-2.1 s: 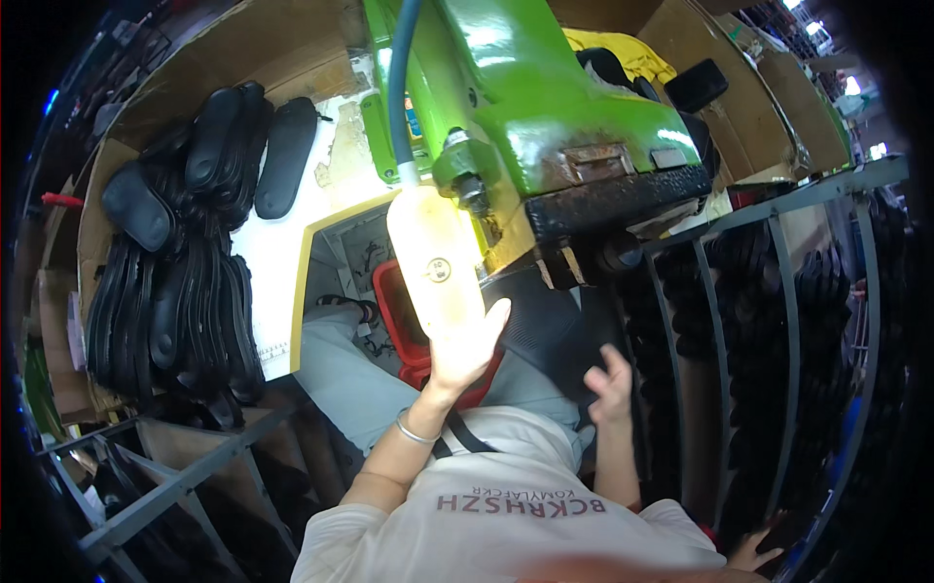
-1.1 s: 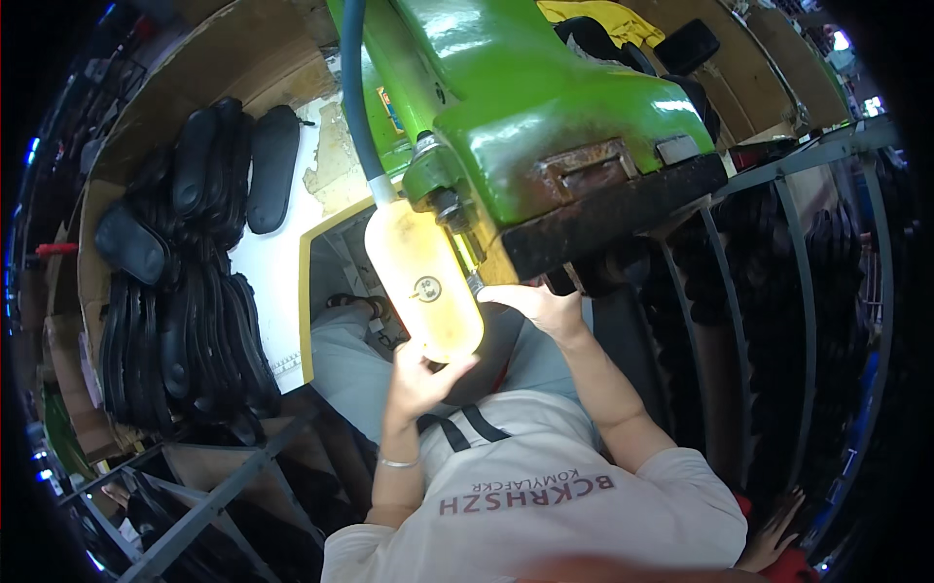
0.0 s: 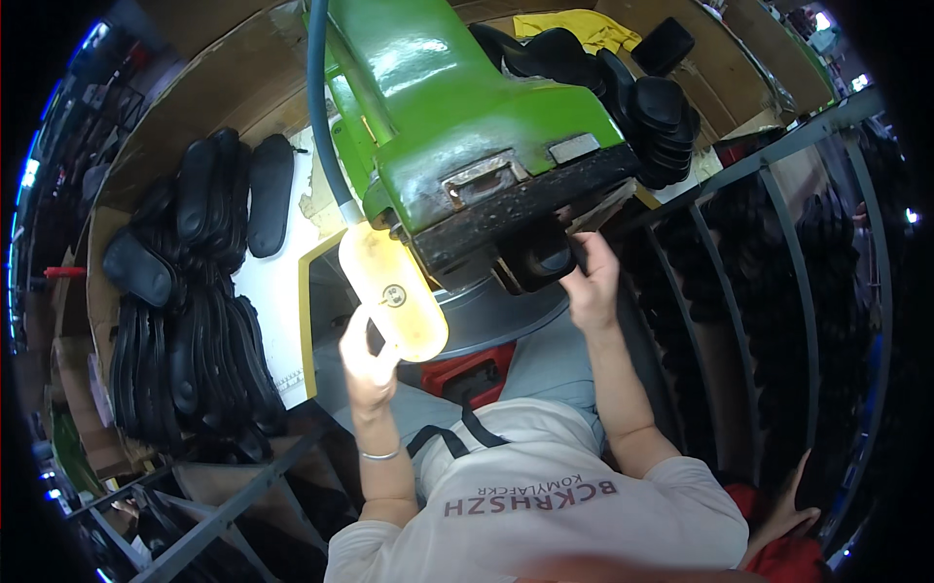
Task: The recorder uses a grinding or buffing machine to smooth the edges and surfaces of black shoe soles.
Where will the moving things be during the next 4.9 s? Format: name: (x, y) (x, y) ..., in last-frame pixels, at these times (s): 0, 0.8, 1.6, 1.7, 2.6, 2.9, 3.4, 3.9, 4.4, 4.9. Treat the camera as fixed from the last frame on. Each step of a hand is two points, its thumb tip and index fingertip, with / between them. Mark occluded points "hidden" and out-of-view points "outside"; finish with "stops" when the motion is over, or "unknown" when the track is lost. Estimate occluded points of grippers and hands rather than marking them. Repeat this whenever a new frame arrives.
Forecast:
black shoe sole: (489, 313) (575, 236) (628, 86) (633, 89) (629, 91) (629, 91) hidden hidden hidden hidden
black shoe sole: (270, 194) hidden hidden hidden hidden hidden (504, 329) (517, 336) (546, 314) (487, 318)
left hand: (399, 330)/(384, 299) (526, 308)/(517, 296) (625, 98)/(603, 77) (633, 98)/(607, 77) (354, 256)/(346, 247) (357, 280)/(346, 266) (461, 368)/(427, 305) (517, 314)/(509, 292) (500, 311)/(482, 287) (408, 346)/(397, 325)
right hand: (553, 254)/(559, 241) (666, 203)/(668, 204) (667, 128)/(675, 127) (666, 141)/(673, 138) (622, 266)/(625, 254) (534, 316)/(533, 307) (559, 310)/(550, 291) (565, 348)/(515, 357) (602, 349)/(605, 312) (554, 287)/(561, 257)

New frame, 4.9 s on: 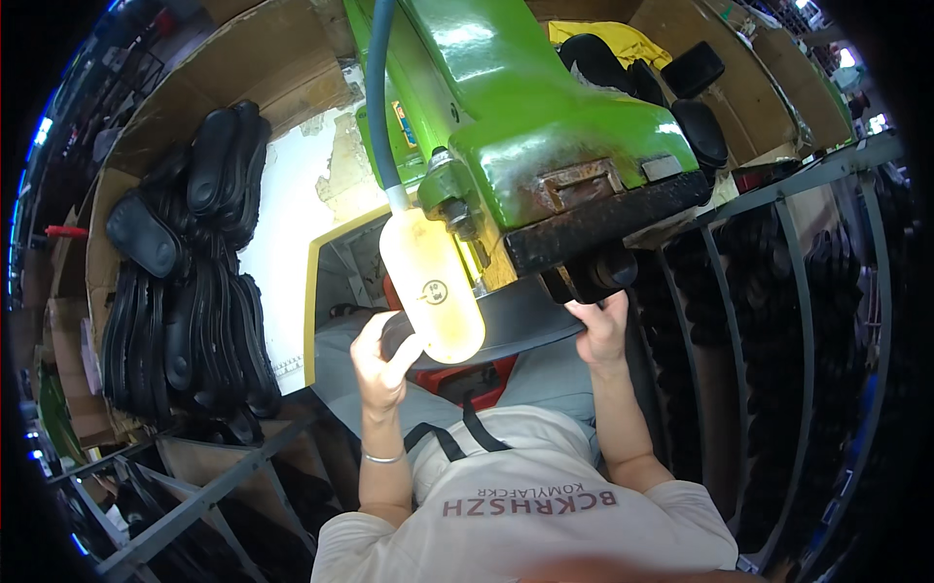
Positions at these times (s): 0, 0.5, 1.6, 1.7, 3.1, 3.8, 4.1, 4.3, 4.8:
black shoe sole: (499, 321) (497, 351) (572, 317) (569, 319) (580, 321) (434, 338) (494, 348) (485, 354) (552, 329)
left hand: (418, 342)/(408, 319) (489, 311)/(483, 299) (520, 297)/(513, 294) (520, 294)/(512, 295) (524, 302)/(473, 253) (368, 325)/(358, 316) (456, 387)/(439, 382) (441, 374)/(427, 366) (523, 293)/(522, 283)
right hand: (571, 297)/(580, 268) (506, 315)/(516, 292) (624, 301)/(628, 287) (613, 317)/(618, 301) (638, 326)/(642, 303) (530, 292)/(533, 259) (492, 305)/(502, 279) (523, 310)/(530, 274) (566, 378)/(555, 365)

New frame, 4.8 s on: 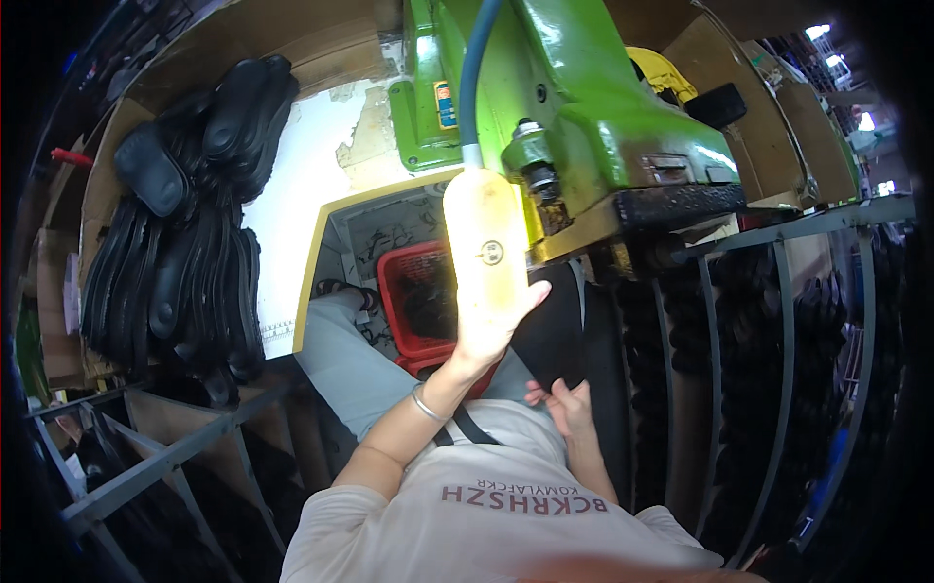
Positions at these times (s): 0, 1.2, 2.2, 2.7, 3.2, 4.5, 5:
black shoe sole: (550, 328) (482, 329) (605, 311) (721, 159) stops
black shoe sole: (232, 109) (232, 109) (232, 109) (232, 109) (232, 109) (526, 325) (573, 306)
left hand: (531, 288)/(531, 278) (484, 303)/(476, 301) (523, 322)/(517, 292) (470, 317)/(470, 305) (289, 193)/(270, 183) (546, 284)/(534, 302) (510, 291)/(505, 279)
right hand: (555, 380)/(544, 365) (524, 288)/(529, 278) (661, 271)/(669, 260) (726, 180)/(746, 191) (734, 175)/(743, 193) (523, 391)/(522, 362) (647, 300)/(650, 281)

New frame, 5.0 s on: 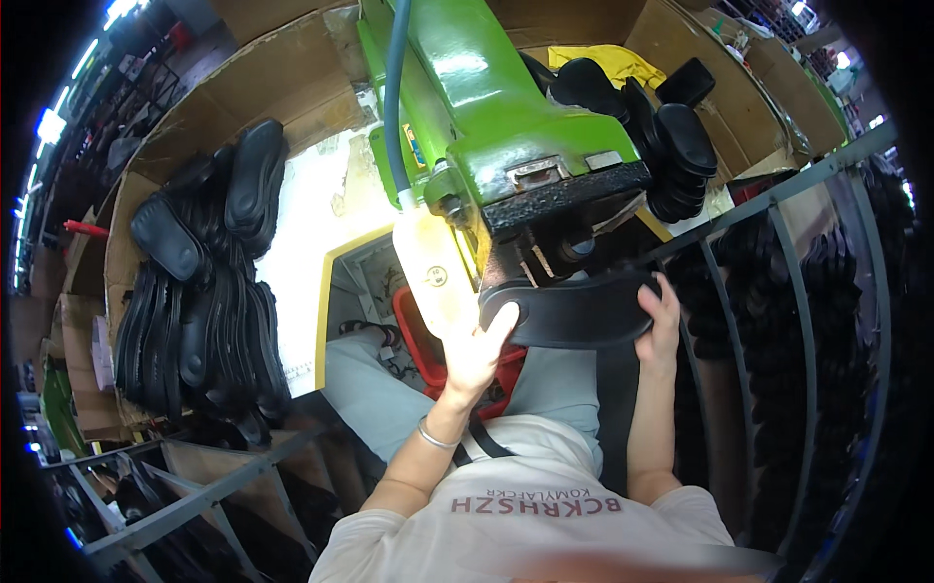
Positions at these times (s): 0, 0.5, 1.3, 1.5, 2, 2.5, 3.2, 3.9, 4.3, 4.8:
black shoe sole: (569, 312) (481, 325) (506, 321) (450, 346) (530, 337) (551, 315) (493, 345) (626, 207) (663, 72) (661, 101)
left hand: (503, 307)/(497, 296) (404, 331)/(394, 312) (427, 320)/(416, 302) (377, 342)/(372, 328) (512, 304)/(504, 301) (486, 325)/(470, 301) (480, 383)/(472, 362) (641, 258)/(616, 217) (660, 102)/(644, 55) (662, 132)/(649, 108)
right hand: (640, 293)/(642, 274) (552, 277)/(559, 255) (580, 256)/(589, 247) (522, 291)/(538, 278) (519, 362)/(531, 326) (616, 299)/(618, 282) (481, 310)/(511, 245) (688, 284)/(691, 264) (694, 150)/(712, 141) (707, 147)/(715, 142)

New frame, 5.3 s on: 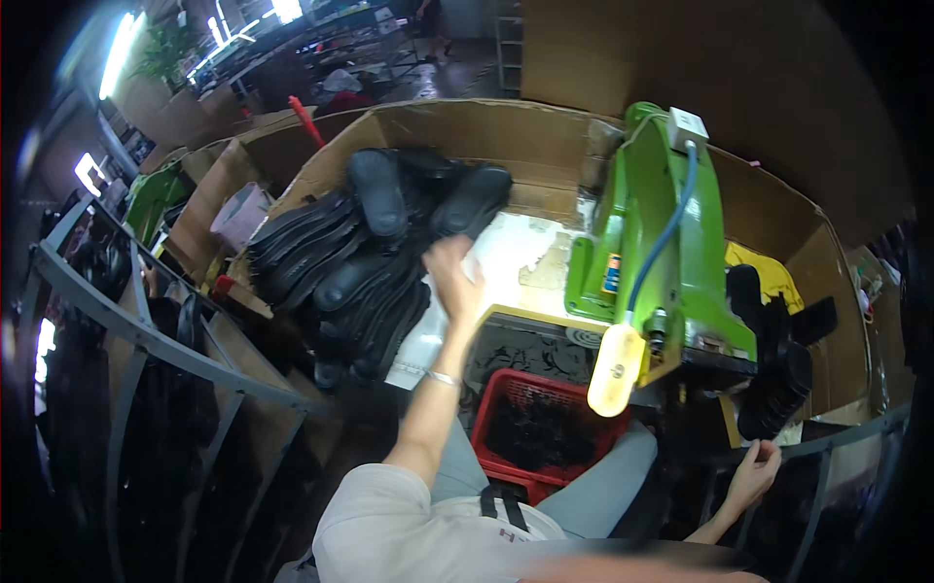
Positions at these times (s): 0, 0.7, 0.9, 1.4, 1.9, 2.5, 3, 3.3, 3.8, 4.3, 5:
black shoe sole: (376, 191) (551, 439) (591, 460) (589, 473) (630, 447) (631, 435) (582, 438) (523, 437) (592, 431) (570, 456) (619, 469)
left hand: (476, 260)/(467, 247) (519, 449)/(522, 433) (576, 442)/(576, 397) (618, 437)/(613, 436) (593, 424)/(590, 415) (590, 441)/(593, 419) (536, 399)/(543, 383) (490, 421)/(494, 410) (574, 411)/(579, 392) (583, 445)/(586, 432) (606, 440)/(605, 436)
right hand: (760, 442)/(764, 444) (637, 432)/(595, 430) (610, 495)/(613, 477) (562, 520)/(575, 494) (694, 434)/(706, 422) (712, 411)/(723, 403) (657, 425)/(671, 413) (602, 421)/(621, 406) (654, 425)/(662, 431) (608, 416)/(628, 414) (630, 519)/(639, 506)

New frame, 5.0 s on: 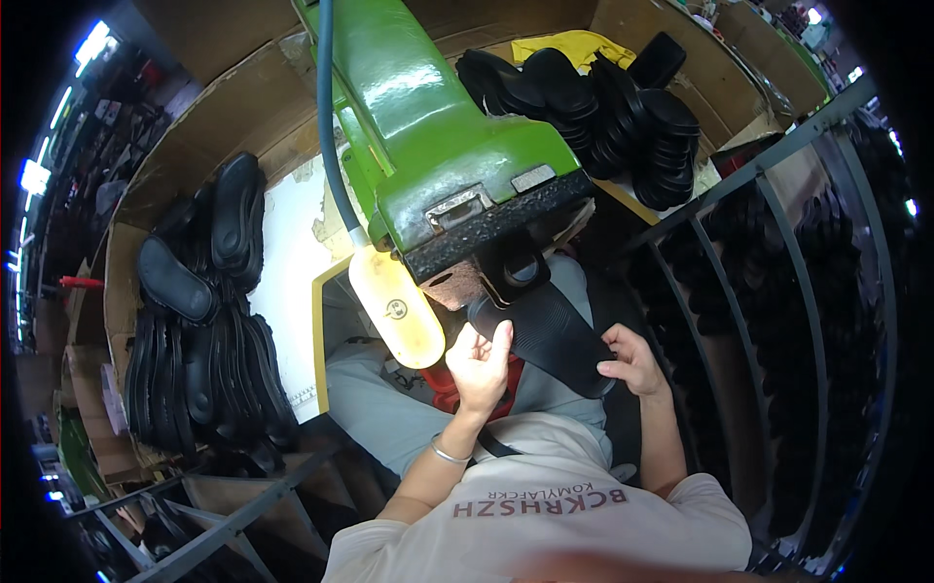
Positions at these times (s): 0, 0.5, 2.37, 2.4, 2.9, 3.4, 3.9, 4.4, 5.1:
black shoe sole: (547, 335) (526, 355) (495, 340) (496, 341) (556, 348) (512, 326) (486, 354) stops
left hand: (507, 326)/(502, 322) (484, 333)/(483, 325) (443, 362)/(439, 349) (443, 357)/(440, 341) (518, 302)/(509, 311) (442, 335)/(433, 321) (491, 387)/(479, 366) (399, 345)/(397, 324) (489, 311)/(481, 306)
right hand: (601, 367)/(601, 348) (570, 401)/(567, 382) (554, 321)/(562, 307) (560, 326)/(561, 318) (581, 388)/(567, 385) (579, 290)/(583, 271) (475, 316)/(513, 276) (530, 362)/(533, 351) (520, 304)/(534, 292)

